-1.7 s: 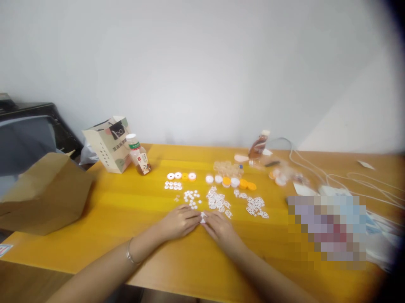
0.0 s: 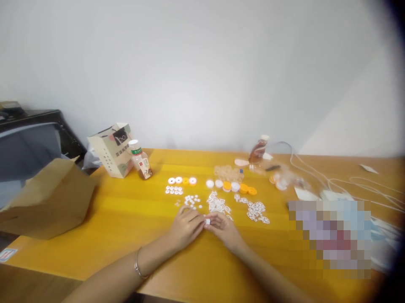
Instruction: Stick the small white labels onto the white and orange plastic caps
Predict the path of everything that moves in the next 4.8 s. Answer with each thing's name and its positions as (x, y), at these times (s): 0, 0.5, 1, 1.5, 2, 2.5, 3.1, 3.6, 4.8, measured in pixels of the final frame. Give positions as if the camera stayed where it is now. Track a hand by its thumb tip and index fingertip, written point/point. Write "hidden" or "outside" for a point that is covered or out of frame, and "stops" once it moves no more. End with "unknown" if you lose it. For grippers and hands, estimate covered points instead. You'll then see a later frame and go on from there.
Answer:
white plastic cap: (208, 222) (208, 215) (209, 213) (208, 215) (206, 216) (207, 216) stops
left hand: (203, 222)/(206, 220) (193, 213)/(195, 211) (194, 213)/(194, 214) (191, 211)/(191, 214) (201, 220)/(204, 219) (202, 221)/(206, 219) (202, 222)/(209, 222) (201, 221)/(209, 221) (205, 224)/(210, 223)
right hand: (205, 225)/(207, 219) (209, 219)/(212, 214) (210, 219)/(212, 212) (210, 219)/(211, 213) (207, 222)/(209, 215) (207, 223)/(209, 215) (209, 221)/(210, 217) stops

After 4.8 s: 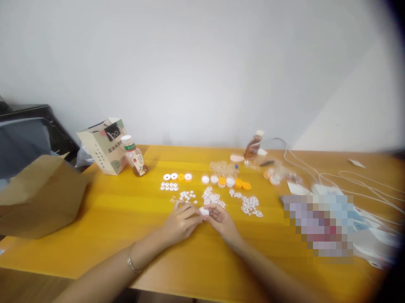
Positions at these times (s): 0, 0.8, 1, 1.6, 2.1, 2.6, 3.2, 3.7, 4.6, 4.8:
left hand: (199, 219)/(205, 218) (190, 207)/(195, 205) (189, 209)/(195, 208) (191, 210)/(190, 211) (196, 214)/(199, 211) (195, 214)/(199, 213) (195, 214)/(200, 214) (195, 216)/(200, 213) (194, 216)/(204, 208) (194, 211)/(202, 204)
right hand: (205, 215)/(206, 209) (205, 213)/(207, 206) (205, 213)/(207, 205) (204, 215)/(206, 206) (201, 220)/(200, 209) (202, 220)/(203, 210) (202, 220)/(200, 216) (202, 220)/(201, 215) (204, 216)/(203, 205) (205, 216)/(204, 205)

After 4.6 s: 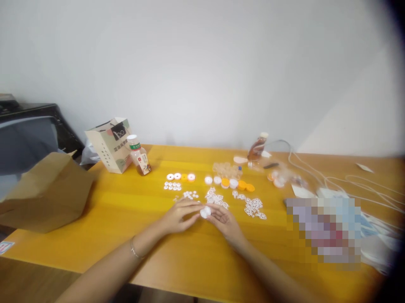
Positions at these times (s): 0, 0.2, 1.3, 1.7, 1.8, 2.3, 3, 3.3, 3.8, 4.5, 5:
orange plastic cap: (225, 181) (225, 181) (205, 191) (200, 202) (201, 203) (205, 209) (206, 212) (204, 214) (198, 215) (207, 225) (206, 225)
left hand: (198, 215)/(207, 208) (198, 211)/(205, 204) (202, 191)/(207, 183) (198, 203)/(201, 196) (201, 206)/(202, 197) (207, 214)/(209, 204) (207, 217)/(209, 206) (206, 219)/(208, 210) (197, 218)/(202, 214) (208, 232)/(213, 221) (203, 204)/(207, 202)
right hand: (208, 216)/(206, 205) (208, 216)/(207, 205) (208, 215)/(208, 205) (210, 212)/(210, 202) (209, 212)/(210, 203) (209, 215)/(208, 205) (209, 218)/(208, 209) (207, 219)/(209, 211) (230, 200)/(228, 198) (237, 199)/(231, 199) (229, 196)/(227, 194)

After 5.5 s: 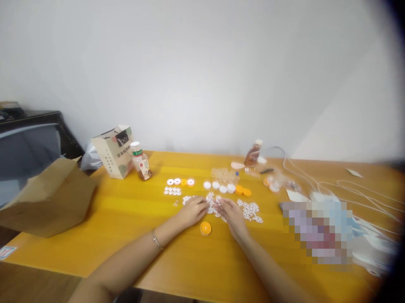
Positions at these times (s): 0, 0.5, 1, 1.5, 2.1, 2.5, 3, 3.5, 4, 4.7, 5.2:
small white round piece: (218, 200) (219, 200) (216, 204) (216, 204) (212, 206) (213, 205) (210, 202) (210, 202) (210, 202) (209, 203) (217, 200)
left hand: (208, 210)/(211, 207) (206, 207)/(207, 207) (208, 208)/(208, 207) (207, 209)/(211, 207) (206, 209)/(207, 208) (207, 206)/(205, 205) (208, 204)/(209, 199) (208, 204)/(210, 200) (208, 204)/(210, 199) (208, 202)/(208, 200) (208, 207)/(211, 203)
right hand: (220, 200)/(221, 200) (220, 201)/(222, 201) (215, 206)/(215, 206) (214, 208)/(214, 209) (214, 207)/(215, 207) (215, 205)/(217, 206) (213, 208)/(213, 204) (212, 208)/(213, 204) (213, 208)/(214, 205) (213, 207)/(212, 206) (218, 204)/(220, 199)

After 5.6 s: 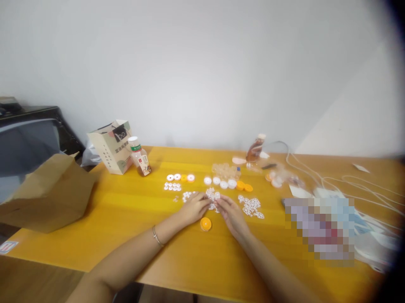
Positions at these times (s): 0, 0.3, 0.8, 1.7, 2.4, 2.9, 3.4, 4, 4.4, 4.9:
small white round piece: (217, 196) (216, 196) (217, 196) (217, 196) (211, 201) stops
left hand: (209, 206)/(214, 204) (209, 205)/(210, 206) (209, 205)/(208, 206) (208, 203)/(211, 203) (208, 200)/(207, 199) stops
right hand: (218, 200)/(221, 196) (218, 200)/(220, 196) (218, 200)/(221, 196) (218, 200)/(221, 196) (213, 204)/(215, 202) (212, 205)/(213, 203) (212, 206)/(212, 203) (212, 205)/(212, 204) stops

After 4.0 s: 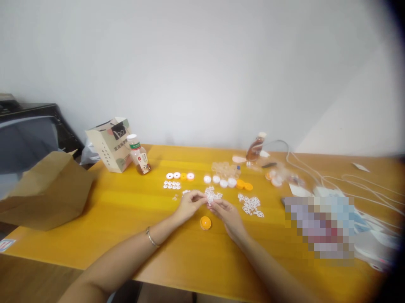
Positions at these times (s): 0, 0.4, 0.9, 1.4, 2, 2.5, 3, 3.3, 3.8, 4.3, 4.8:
orange plastic cap: (205, 222) (205, 222) (205, 222) (205, 222) (206, 214) (207, 215) (208, 215) (207, 216) (208, 208) (209, 206) (211, 203)
small white round piece: (209, 199) (209, 199) (209, 200) (204, 194) (206, 207) (206, 211) (206, 212) (206, 212) (210, 205) (209, 203) (211, 199)
left hand: (208, 199)/(207, 198) (209, 199)/(208, 196) (208, 199)/(209, 198) (204, 194)/(204, 193) (207, 208)/(208, 206) (207, 213)/(210, 212) (207, 215)/(207, 216) (207, 214)/(207, 215) (207, 175)/(208, 167) (216, 168)/(220, 164) (200, 185)/(200, 178)
right hand: (211, 203)/(212, 202) (211, 203)/(211, 203) (210, 204)/(211, 204) (206, 223)/(208, 209) (205, 219)/(206, 214) (204, 218)/(206, 215) (204, 219)/(205, 214) (205, 220)/(204, 214) (205, 213)/(207, 207) (206, 211)/(206, 204) (209, 206)/(207, 198)

